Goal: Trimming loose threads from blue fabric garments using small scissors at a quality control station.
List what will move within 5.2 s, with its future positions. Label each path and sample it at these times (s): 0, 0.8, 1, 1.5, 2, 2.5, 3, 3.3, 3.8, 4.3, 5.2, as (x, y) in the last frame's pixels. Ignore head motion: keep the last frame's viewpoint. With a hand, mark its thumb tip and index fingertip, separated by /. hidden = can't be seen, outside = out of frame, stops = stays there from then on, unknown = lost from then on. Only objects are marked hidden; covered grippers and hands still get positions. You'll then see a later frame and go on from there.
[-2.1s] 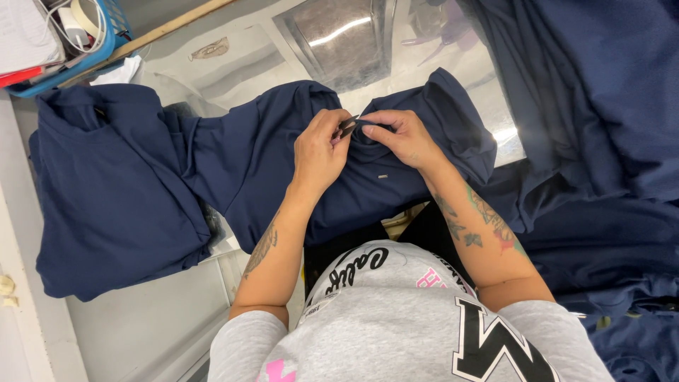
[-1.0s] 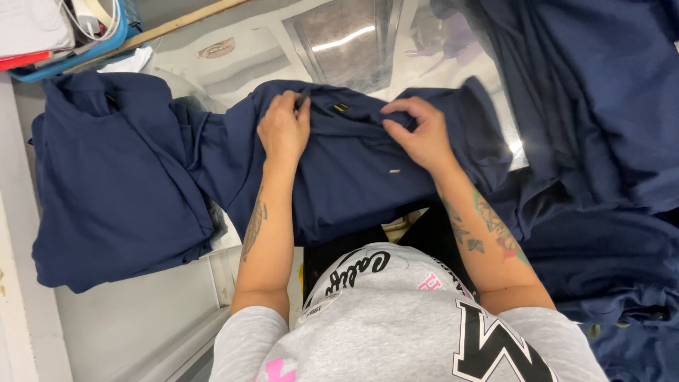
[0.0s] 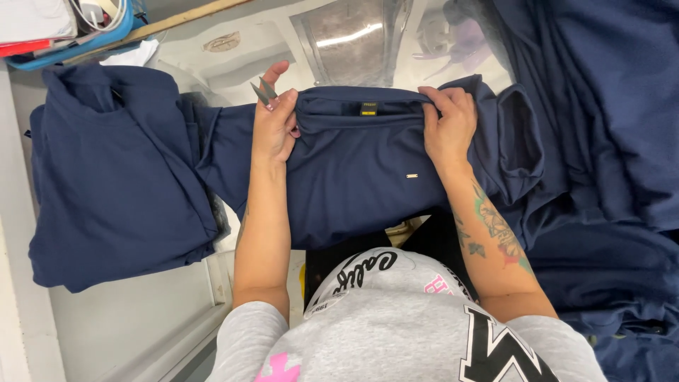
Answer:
navy blue T-shirt: (352, 170) (344, 179) (342, 179) (345, 181) (347, 181) (348, 182) (352, 184) stops
small thread snips: (265, 98) (304, 109) (308, 109) (314, 114) (316, 116) (334, 110) (345, 123) (345, 123) (313, 103) (325, 121) hidden
left hand: (294, 89)/(287, 66) (326, 109)/(326, 79) (328, 109)/(321, 73) (335, 114)/(333, 77) (333, 115)/(336, 79) (351, 125)/(345, 91) (338, 128)/(343, 118) (338, 127)/(342, 117) (333, 118)/(330, 98) (342, 128)/(333, 100) (329, 140)/(342, 126)
right hand: (431, 103)/(421, 87) (336, 116)/(336, 108) (364, 96)/(365, 98) (345, 110)/(350, 105) (357, 114)/(356, 114) (362, 114)/(360, 115) (362, 116)/(360, 118) (365, 115)/(361, 117) (350, 148)/(371, 154) (344, 134)/(353, 133) (352, 130)/(352, 129)

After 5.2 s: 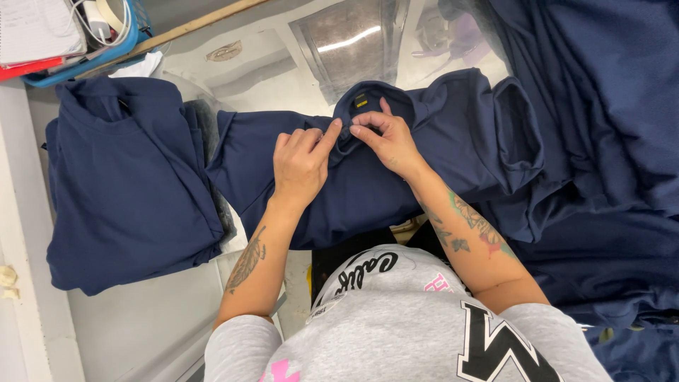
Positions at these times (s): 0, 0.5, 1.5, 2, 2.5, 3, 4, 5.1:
small thread snips: hidden hidden (331, 123) (318, 117) (325, 124) (322, 132) (316, 115) (324, 128)
left hand: (327, 139)/(340, 124) (327, 138)/(341, 124) (334, 128)/(335, 111) (337, 125)/(330, 101) (339, 124)/(333, 109) (340, 127)/(334, 113) (336, 124)/(333, 114) (340, 132)/(337, 117)
right hand: (351, 128)/(351, 128) (353, 128)/(351, 129) (354, 127)/(353, 125) (353, 127)/(356, 120) (351, 128)/(352, 126) (354, 128)/(353, 127) (342, 140)/(343, 118) (348, 134)/(350, 123)

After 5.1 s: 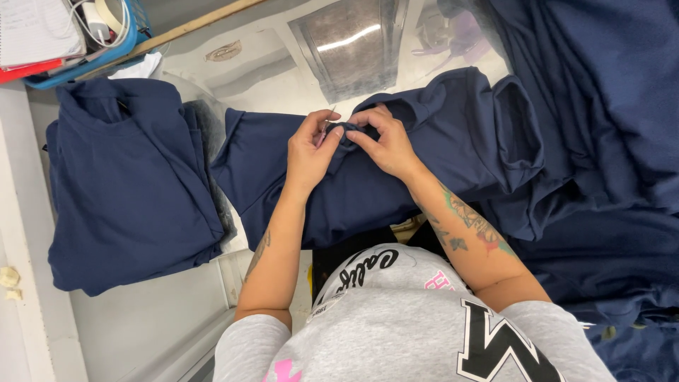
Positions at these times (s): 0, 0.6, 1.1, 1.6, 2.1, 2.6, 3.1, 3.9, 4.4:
small thread snips: (324, 127) (311, 130) (339, 135) stops
left hand: (339, 131)/(336, 116) (325, 120)/(324, 115) (341, 142)/(338, 124) (343, 139)/(339, 124) stops

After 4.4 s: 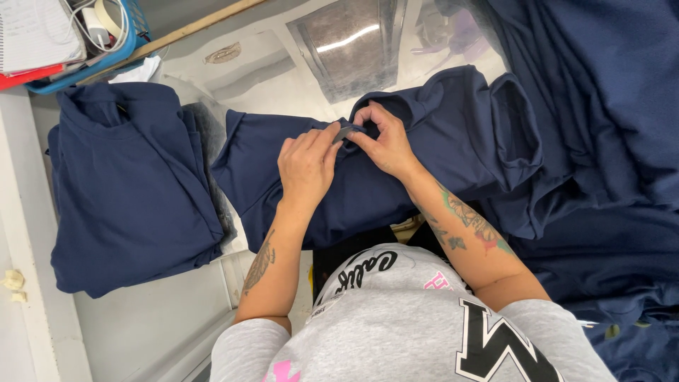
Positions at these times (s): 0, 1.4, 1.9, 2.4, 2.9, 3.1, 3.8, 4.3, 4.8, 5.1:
small thread snips: (339, 135) (313, 142) (308, 137) (265, 125) (265, 126) (268, 126) (268, 129) (367, 144) stops
left hand: (340, 141)/(339, 128) (330, 132)/(332, 130) (321, 131)/(316, 121) (288, 118)/(289, 112) (288, 118)/(286, 109) (291, 120)/(290, 112) (285, 118)/(281, 107) (387, 137)/(382, 117) (378, 132)/(381, 128) (376, 132)/(379, 127)
right hand: (347, 134)/(356, 128) (343, 136)/(356, 132) (349, 123)/(357, 109) (433, 101)/(431, 98) (439, 91)/(427, 98) (441, 88)/(427, 95) (387, 142)/(387, 138) (404, 128)/(392, 133) (391, 126)/(379, 135) (395, 128)/(386, 138)

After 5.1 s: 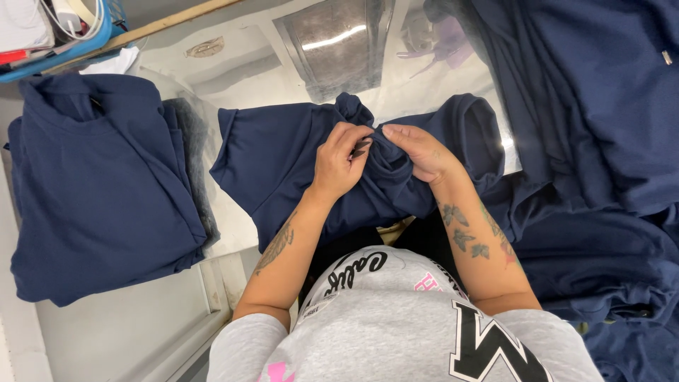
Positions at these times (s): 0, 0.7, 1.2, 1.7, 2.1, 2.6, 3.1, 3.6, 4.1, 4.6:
small thread snips: (361, 147) (351, 153) (350, 151) (329, 147) (354, 156) (340, 152) (338, 154) (348, 156) (353, 157) (354, 157)
left hand: (369, 137)/(372, 132) (369, 143)/(370, 140) (366, 148)/(360, 136) (339, 147)/(331, 125) (379, 156)/(376, 135) (358, 152)/(356, 144) (356, 152)/(356, 145) (349, 162)/(353, 141) (350, 161)/(356, 149) (349, 162)/(356, 150)
right hand: (386, 132)/(377, 142) (381, 137)/(379, 141) (380, 140)/(377, 143) (392, 132)/(380, 135) (374, 140)/(371, 130) (362, 148)/(365, 139) (361, 155)/(363, 147) (363, 156)/(364, 149) (361, 161)/(361, 152) (360, 162)/(362, 154)

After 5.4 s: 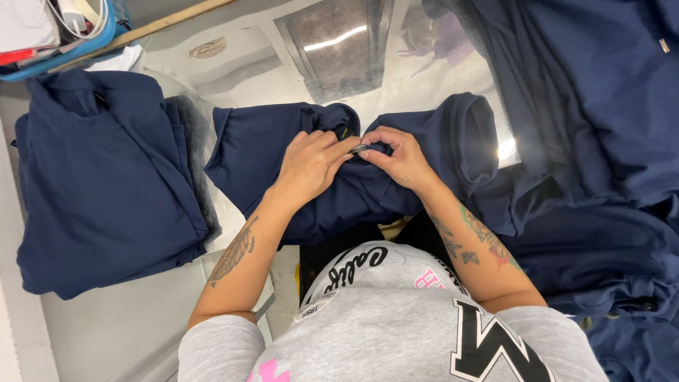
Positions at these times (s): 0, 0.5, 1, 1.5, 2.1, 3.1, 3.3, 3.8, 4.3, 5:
navy blue T-shirt: (352, 180) (353, 180) (353, 180) (354, 180) (354, 180) (357, 139) (350, 140) (348, 148) (317, 165) (307, 165)
small thread snips: (355, 150) (356, 150) (349, 144) (348, 146) (345, 150) (227, 28) (272, 60) (346, 111) (272, 82) (280, 173)
left hand: (351, 152)/(355, 144) (351, 153)/(359, 141) (344, 152)/(354, 134) (357, 156)/(359, 131) (355, 146)/(355, 144) (249, 22)/(248, 26) (267, 51)/(264, 15) (337, 113)/(344, 82) (291, 78)/(297, 61) (305, 183)/(293, 157)
right hand: (359, 155)/(361, 147) (358, 154)/(360, 147) (359, 153)/(361, 145) (359, 154)/(360, 144) (360, 149)/(356, 145) (525, 91)/(538, 86) (450, 79)/(497, 34) (497, 80)/(508, 72) (392, 133)/(383, 109) (344, 142)/(361, 121)

